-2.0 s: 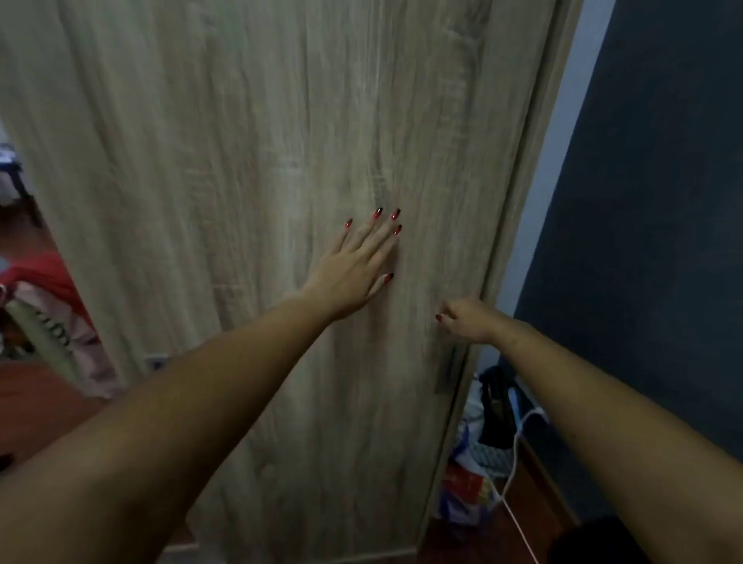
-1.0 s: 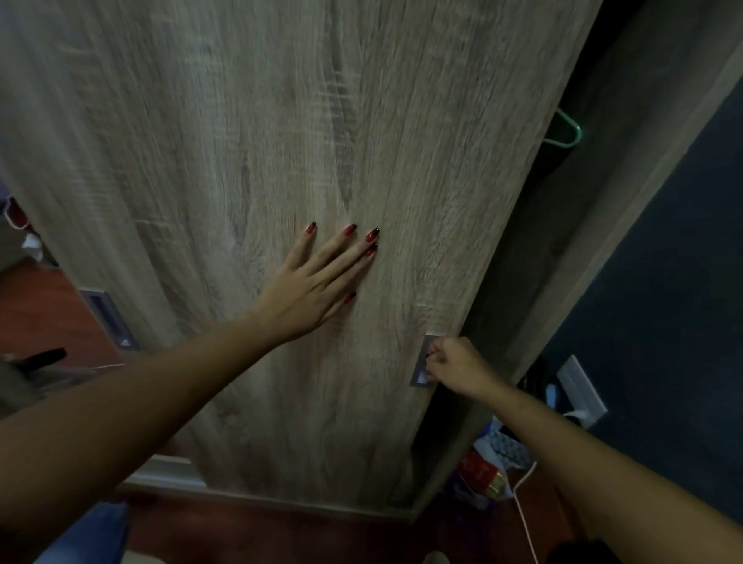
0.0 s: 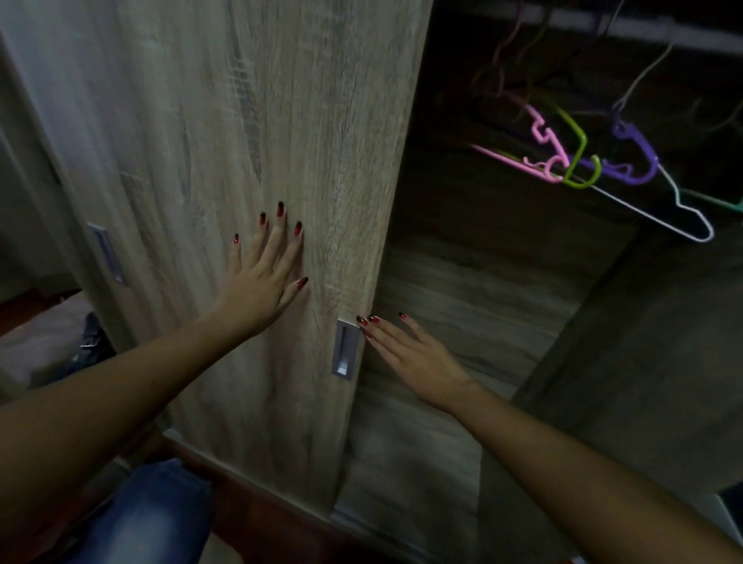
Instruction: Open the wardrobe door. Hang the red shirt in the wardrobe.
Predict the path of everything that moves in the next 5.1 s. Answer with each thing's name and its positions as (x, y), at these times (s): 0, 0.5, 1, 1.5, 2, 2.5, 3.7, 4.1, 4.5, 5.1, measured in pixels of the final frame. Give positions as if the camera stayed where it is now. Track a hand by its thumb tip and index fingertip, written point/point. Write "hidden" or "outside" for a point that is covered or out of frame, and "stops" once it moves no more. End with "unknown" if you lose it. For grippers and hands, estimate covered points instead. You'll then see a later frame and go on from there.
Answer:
wooden sliding wardrobe door: (221, 209) (193, 205) (180, 207) (201, 68) stops
red polo shirt: hidden outside outside outside outside outside outside (133, 325) (451, 315) (565, 364)
left hand: (305, 279)/(295, 227) (270, 268)/(259, 216) (262, 265)/(249, 212) (185, 320)/(167, 282) outside outside outside (133, 235)/(137, 232) (371, 271)/(371, 251) (477, 281)/(472, 265)
right hand: (404, 364)/(376, 331) (364, 351)/(338, 316) (350, 341)/(320, 310) (287, 359)/(270, 323) outside outside outside (166, 198)/(155, 195) (462, 163)/(442, 163) (688, 167)/(684, 164)

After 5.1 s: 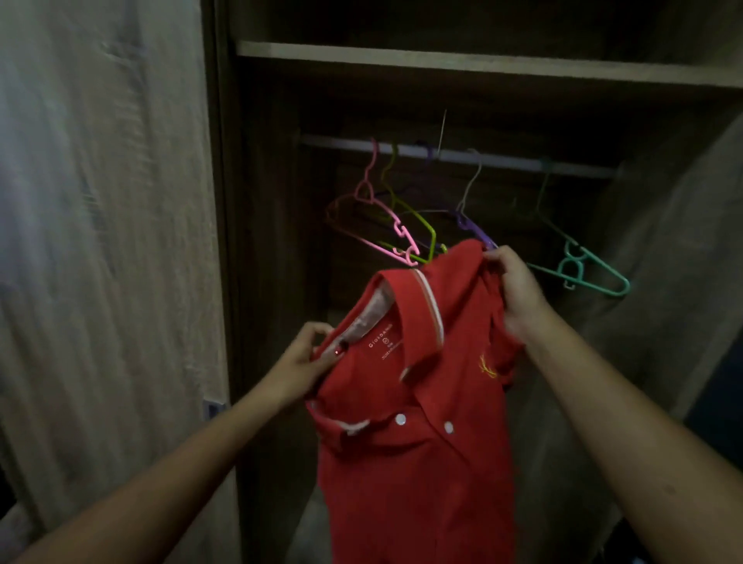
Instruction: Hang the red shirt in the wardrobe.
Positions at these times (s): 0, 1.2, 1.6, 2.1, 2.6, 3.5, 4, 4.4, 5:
red polo shirt: (424, 424) (289, 385) (301, 388) (310, 414) (319, 412) (330, 429) (342, 437) (349, 439) (375, 424)
pink plastic hanger: (377, 215) (368, 190) (370, 239) (350, 206) (358, 326) (370, 332) (359, 313) (366, 306) (373, 281)
left hand: (347, 357)/(343, 343) (252, 281)/(288, 247) (275, 283)/(312, 254) (302, 319)/(342, 274) (266, 305)/(319, 295) (282, 332)/(325, 314) (273, 338)/(268, 341) (273, 324)/(287, 318) (277, 291)/(284, 301)
right hand: (475, 254)/(463, 254) (387, 231)/(384, 216) (390, 265)/(386, 270) (382, 249)/(372, 255) (402, 332)/(395, 335) (394, 332)/(390, 333) (375, 306)/(370, 317) (382, 299)/(381, 307) (452, 329)/(446, 333)

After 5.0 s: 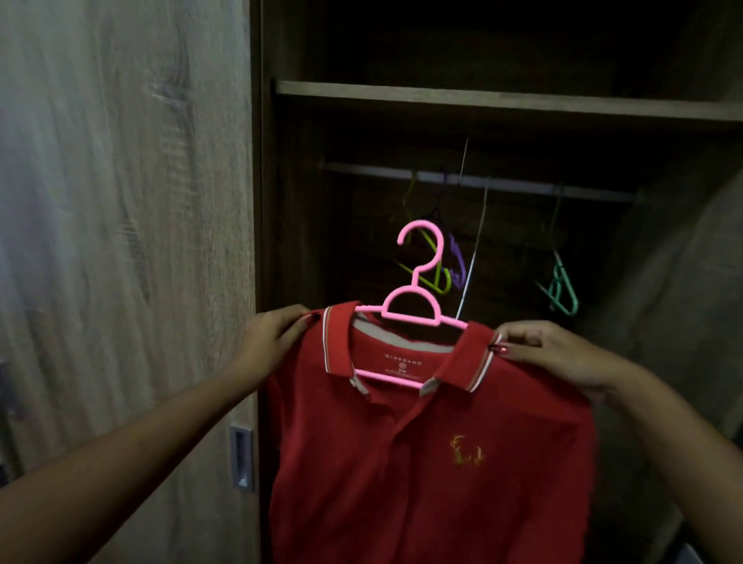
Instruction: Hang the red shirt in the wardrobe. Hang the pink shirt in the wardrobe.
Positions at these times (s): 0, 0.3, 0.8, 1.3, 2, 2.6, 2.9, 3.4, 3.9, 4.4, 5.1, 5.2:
red polo shirt: (418, 454) (427, 394) (353, 329) (340, 349) (362, 298) stops
pink plastic hanger: (411, 308) (386, 251) (361, 189) (362, 202) hidden hidden hidden hidden hidden (365, 203) stops
pink polo shirt: hidden hidden hidden outside outside outside outside outside outside outside (372, 526) (373, 519)
left hand: (314, 318)/(319, 327) (334, 296)/(337, 278) (294, 277)/(300, 257) (285, 296)/(293, 277) outside outside outside outside outside (109, 345)/(107, 374) (270, 372)/(265, 396) (271, 358)/(276, 373)
right hand: (493, 356)/(486, 361) (442, 283)/(431, 284) (367, 231)/(357, 226) (346, 269)/(342, 256) outside outside outside outside outside (188, 368)/(179, 382) (426, 381)/(413, 385) (427, 378)/(411, 378)

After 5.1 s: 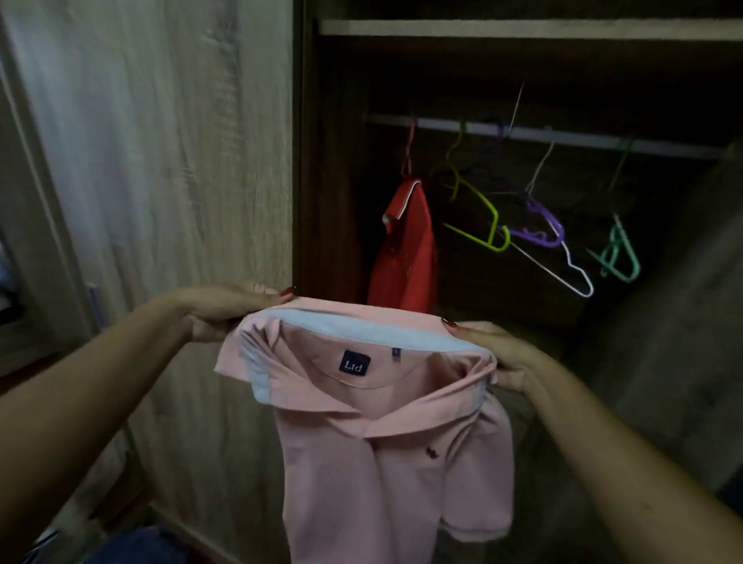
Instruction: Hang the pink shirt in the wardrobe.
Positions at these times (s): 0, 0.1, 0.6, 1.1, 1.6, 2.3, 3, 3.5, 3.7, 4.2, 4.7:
pink polo shirt: (371, 436) (374, 433) (352, 406) (334, 393) (342, 389) (365, 381) (309, 328) (320, 338) (333, 348) (342, 369) (345, 382)
lime green plastic hanger: (474, 207) (474, 207) (474, 207) (474, 207) (474, 207) (474, 207) (458, 199) (443, 267) (467, 253) (401, 251) (398, 313)
left hand: (298, 304)/(294, 327) (299, 292)/(305, 309) (297, 327)/(293, 316) (293, 297)/(283, 289) (315, 298)/(303, 310) (311, 289)/(310, 292) (330, 238)/(328, 252) (331, 235)/(327, 251) (336, 240)/(336, 253) (349, 239)/(354, 254) (307, 248)/(303, 256)
right hand: (446, 332)/(433, 334) (448, 330)/(433, 328) (427, 348)/(423, 339) (424, 314)/(427, 298) (419, 303)/(435, 299) (426, 294)/(446, 288) (478, 212)/(470, 210) (460, 287)/(462, 285) (477, 288)/(482, 287) (419, 289)/(411, 282) (440, 342)/(434, 342)

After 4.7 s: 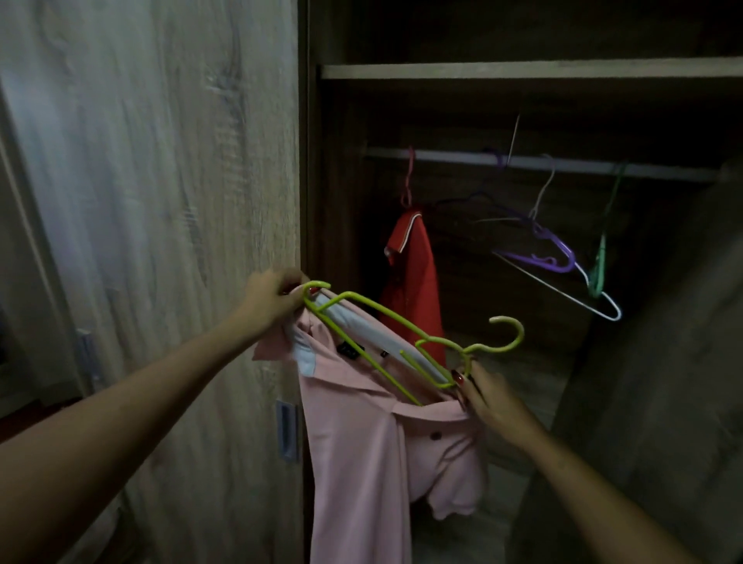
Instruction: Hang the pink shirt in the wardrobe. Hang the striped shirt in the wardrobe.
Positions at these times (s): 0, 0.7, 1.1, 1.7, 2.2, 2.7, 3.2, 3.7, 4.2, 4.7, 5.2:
red polo shirt: (412, 279) (412, 279) (412, 279) (412, 279) (412, 279) (412, 279) (394, 283) (369, 297) (369, 317) (425, 272) (425, 272)
pink polo shirt: (371, 436) (398, 477) (387, 469) (365, 474) (399, 462) (531, 448) (595, 396) (472, 329) (431, 349) (447, 307) (447, 307)
lime green plastic hanger: (412, 349) (417, 370) (416, 354) (401, 374) (417, 347) (505, 295) (550, 243) (461, 158) (441, 171) hidden hidden
left hand: (319, 290)/(313, 297) (365, 327)/(360, 352) (349, 348)/(335, 361) (334, 360)/(331, 368) (343, 338)/(353, 341) (415, 285)/(426, 286) (394, 278)/(392, 262) (368, 279)/(368, 259) (372, 280)/(378, 263) (172, 363)/(188, 353) outside
right hand: (458, 377)/(452, 378) (435, 368)/(436, 378) (442, 346)/(438, 351) (464, 363)/(460, 370) (480, 354)/(494, 371) (673, 341)/(639, 325) (722, 254)/(684, 229) (486, 201)/(478, 189) (445, 251)/(443, 228) (243, 330)/(232, 324) outside

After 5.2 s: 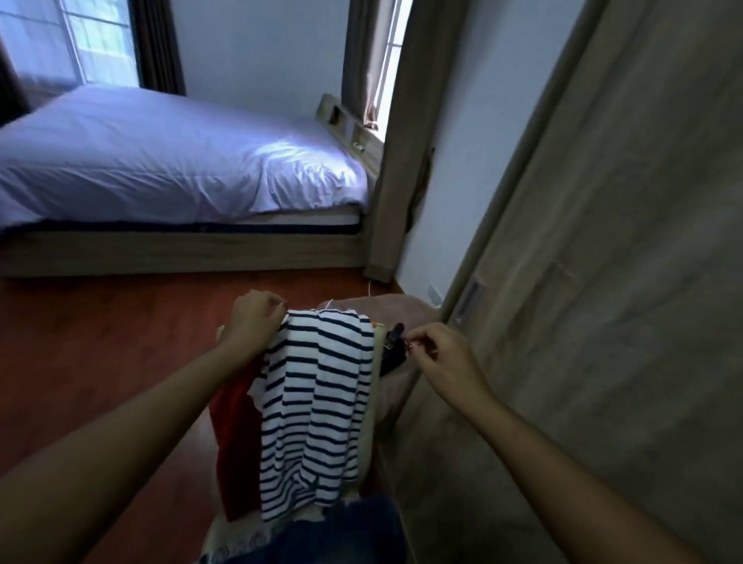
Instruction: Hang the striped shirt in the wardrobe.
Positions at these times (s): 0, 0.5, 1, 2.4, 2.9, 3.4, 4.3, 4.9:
white and navy striped shirt: (316, 401) (308, 375) (348, 350) hidden hidden hidden hidden hidden
left hand: (284, 304)/(288, 316) (300, 287)/(298, 301) (365, 345)/(361, 338) unknown
right hand: (414, 346)/(407, 342) (355, 323)/(359, 322) (394, 307)/(380, 311) unknown

